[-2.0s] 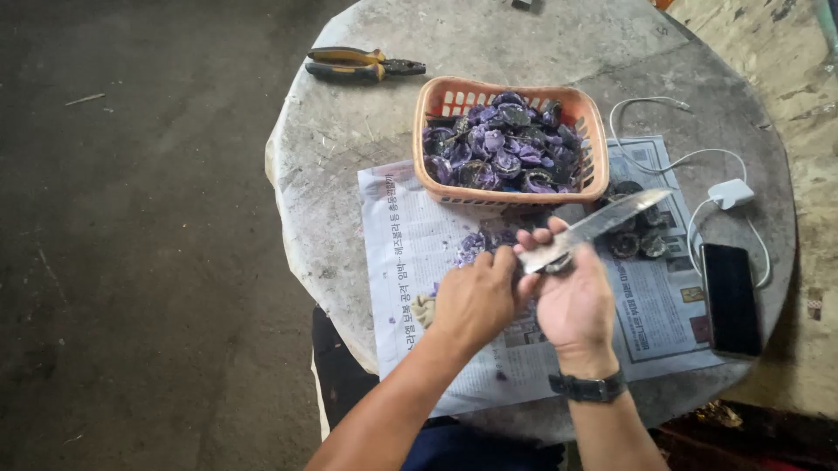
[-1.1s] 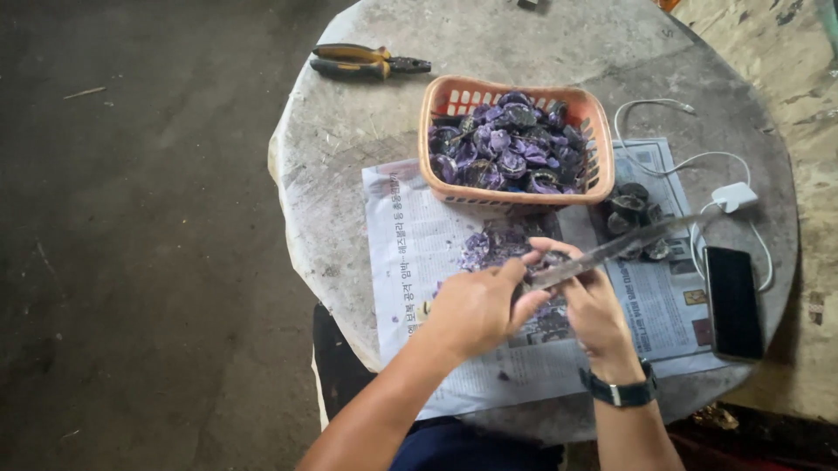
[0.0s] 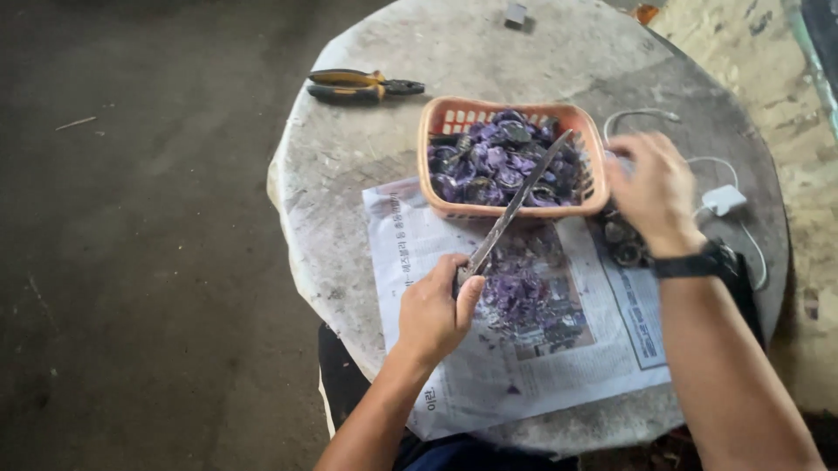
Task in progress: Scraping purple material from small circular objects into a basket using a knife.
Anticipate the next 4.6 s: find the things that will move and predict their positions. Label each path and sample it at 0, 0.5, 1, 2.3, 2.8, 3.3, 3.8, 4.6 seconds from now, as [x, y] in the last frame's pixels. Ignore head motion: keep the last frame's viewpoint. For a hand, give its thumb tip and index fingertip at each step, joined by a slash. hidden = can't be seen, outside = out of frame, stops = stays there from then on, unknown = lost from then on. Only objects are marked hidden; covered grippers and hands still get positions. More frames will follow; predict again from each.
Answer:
long kitchen knife: [504, 220] [504, 217] [527, 247] [552, 256] [588, 253] [589, 261] [579, 256] [486, 231]
small dark round shell: hidden [569, 163] [593, 240] [561, 279] [553, 270] [564, 268] [570, 284] [624, 224]
left hand: [477, 278]/[468, 264] [480, 284]/[470, 266] [511, 295]/[492, 277] [535, 300]/[507, 291] [550, 305]/[527, 279] [557, 310]/[524, 298] [543, 306]/[512, 298] [473, 273]/[473, 273]
right hand: [611, 163]/[608, 145] [549, 171]/[561, 160] [609, 226]/[590, 207] [590, 267]/[560, 243] [588, 261]/[537, 247] [593, 269]/[559, 247] [579, 290]/[565, 266] [612, 238]/[623, 210]

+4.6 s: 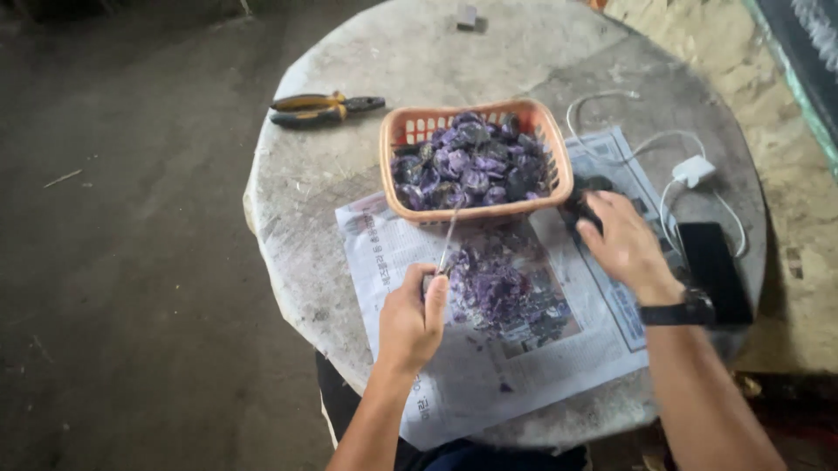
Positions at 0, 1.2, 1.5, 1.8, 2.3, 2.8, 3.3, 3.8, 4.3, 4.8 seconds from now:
long kitchen knife: [449, 235] [503, 271] [559, 276] [574, 284] [573, 280] [549, 260] [561, 271] [543, 266] [524, 253] [519, 255]
dark round shell with purple filling: hidden [534, 271] [535, 270] [545, 278] [552, 280] [544, 282] [544, 281] [532, 271] [525, 272] [536, 260]
left hand: [440, 278]/[444, 277] [500, 312]/[480, 300] [526, 329]/[494, 326] [533, 337]/[502, 330] [535, 330]/[504, 319] [517, 311]/[484, 307] [528, 320]/[493, 313] [523, 316]/[494, 310] [509, 302]/[476, 303] [500, 310]/[472, 303]
right hand: [579, 225]/[588, 196] [560, 257]/[534, 245] [601, 244]/[521, 234] [614, 252]/[561, 264] [630, 266]/[558, 265] [591, 240]/[533, 249] [616, 255]/[538, 254] [594, 237]/[526, 233] [532, 281]/[514, 234] [522, 266]/[522, 236]

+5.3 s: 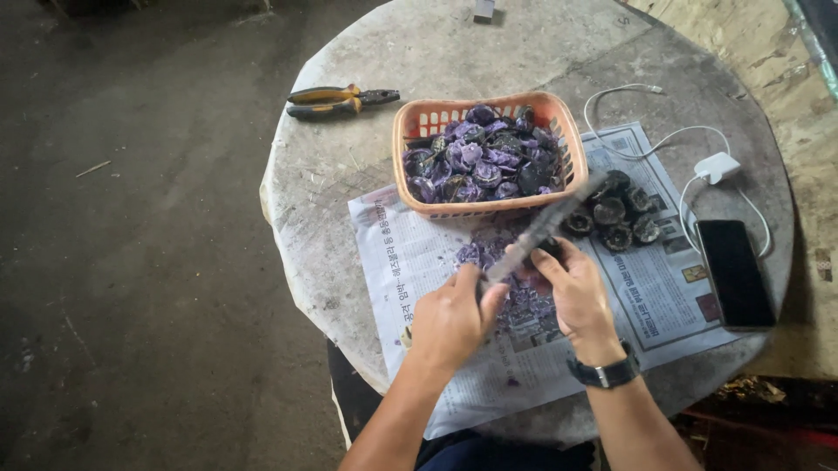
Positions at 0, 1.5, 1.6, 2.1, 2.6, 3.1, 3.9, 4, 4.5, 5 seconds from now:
long kitchen knife: [526, 243] [518, 239] [509, 238] [487, 228] [486, 224] [522, 251] [575, 271] [575, 265] [550, 247] [555, 251]
dark round shell with purple filling: [546, 250] [549, 253] [552, 254] [561, 281] [578, 294] [569, 261] [562, 251] [557, 253] [551, 255] [547, 262]
left hand: [505, 291]/[480, 286] [495, 293]/[477, 280] [485, 295]/[469, 283] [471, 288]/[457, 277] [471, 287]/[458, 275] [505, 306]/[486, 287] [538, 322]/[516, 305] [536, 323]/[515, 304] [520, 304]/[494, 293] [524, 300]/[493, 289]
right hand: [529, 248]/[523, 243] [542, 252]/[552, 222] [549, 250]/[549, 226] [577, 265]/[573, 267] [590, 290]/[590, 286] [610, 225]/[553, 221] [577, 235]/[542, 227] [581, 237]/[545, 234] [563, 261]/[547, 230] [553, 270]/[546, 227]

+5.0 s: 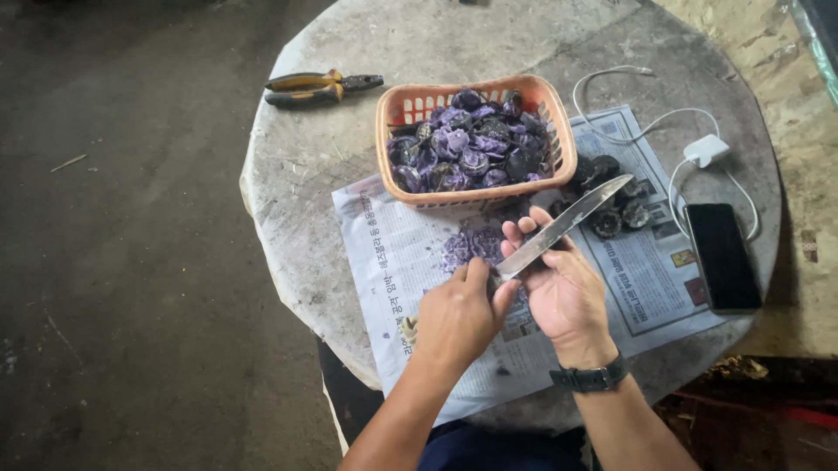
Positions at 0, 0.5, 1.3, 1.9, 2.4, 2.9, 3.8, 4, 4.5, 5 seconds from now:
long kitchen knife: [546, 237] [557, 245] [551, 244] [472, 204] [462, 204] [559, 251] [568, 249] [561, 245] [532, 236] [543, 239]
dark round shell with purple filling: [538, 249] [540, 244] [541, 243] [595, 153] hidden hidden hidden hidden hidden hidden
black round shell with purple residue: [520, 162] [520, 162] [520, 162] [520, 162] [550, 142] [559, 249] [555, 252] [551, 251] [552, 246] [546, 237]
left hand: [515, 288]/[484, 277] [526, 295]/[495, 287] [517, 297]/[489, 286] [461, 262]/[452, 256] [454, 264]/[447, 255] [523, 314]/[501, 291] [534, 300]/[502, 291] [529, 296]/[496, 289] [512, 278]/[495, 291] [521, 284]/[503, 283]
right hand: [544, 257]/[536, 213] [552, 251]/[542, 214] [554, 257]/[540, 213] [578, 154]/[578, 138] [540, 154]/[547, 134] [596, 219]/[544, 213] [623, 231]/[550, 233] [615, 225]/[545, 232] [595, 210]/[526, 218] [571, 213]/[523, 202]

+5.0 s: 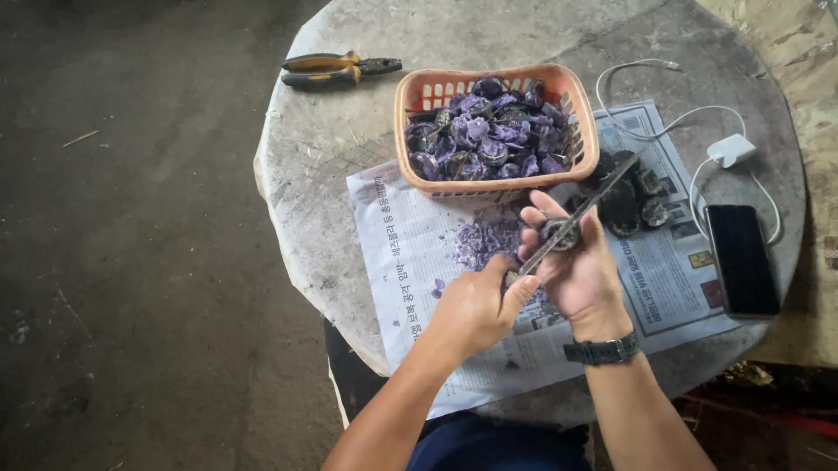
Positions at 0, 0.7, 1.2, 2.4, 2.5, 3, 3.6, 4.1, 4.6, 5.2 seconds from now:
long kitchen knife: [559, 234] [576, 228] [566, 228] [513, 232] [484, 218] [446, 190] [458, 198] [458, 196] [534, 234] [573, 247]
dark round shell with purple coating: hidden hidden hidden hidden hidden hidden hidden [508, 134] [531, 220] [557, 236]
left hand: [534, 279]/[515, 277] [543, 282]/[519, 279] [528, 273]/[496, 265] [511, 263]/[493, 265] [481, 254]/[474, 258] [445, 252]/[451, 252] [459, 262]/[452, 250] [461, 263]/[454, 252] [505, 295]/[485, 275] [542, 303]/[514, 292]
right hand: [589, 210]/[538, 197] [612, 214]/[557, 205] [598, 213]/[546, 216] [536, 233]/[529, 214] [548, 229]/[545, 208] [517, 173]/[513, 158] [464, 181]/[473, 154] [503, 150]/[505, 122] [570, 214]/[533, 184] [591, 218]/[551, 211]

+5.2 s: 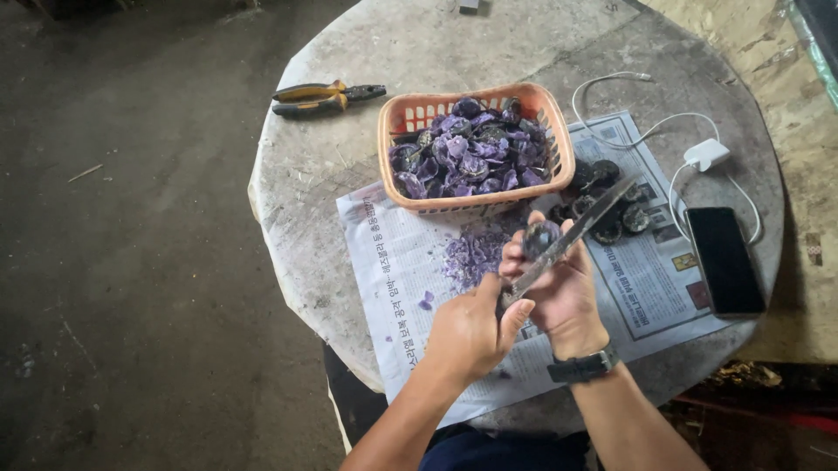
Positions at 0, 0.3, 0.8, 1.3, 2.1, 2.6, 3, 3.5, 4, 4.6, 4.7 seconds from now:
long kitchen knife: [555, 250] [560, 252] [561, 237] [547, 243] [557, 246] [547, 237] [543, 250] [514, 227] [528, 220] [525, 242] [533, 245]
dark round shell with purple coating: [541, 241] [541, 244] [545, 243] [541, 247] [539, 242] [542, 242] [552, 259] [524, 270] [529, 258] [536, 239] [538, 239]
left hand: [528, 305]/[502, 297] [528, 306]/[504, 295] [526, 291]/[501, 279] [520, 287]/[488, 283] [524, 290]/[506, 291] [526, 283]/[498, 283] [524, 291]/[495, 291] [503, 283]/[480, 275] [510, 289]/[487, 276] [514, 294]/[493, 279] [516, 299]/[498, 283]
right hand: [571, 222]/[534, 217] [583, 213]/[535, 218] [606, 220]/[541, 223] [591, 223]/[535, 222] [599, 230]/[534, 218] [583, 214]/[536, 224] [558, 227]/[533, 242] [503, 291]/[520, 260] [514, 277]/[519, 283] [552, 237]/[525, 211] [559, 240]/[530, 208]

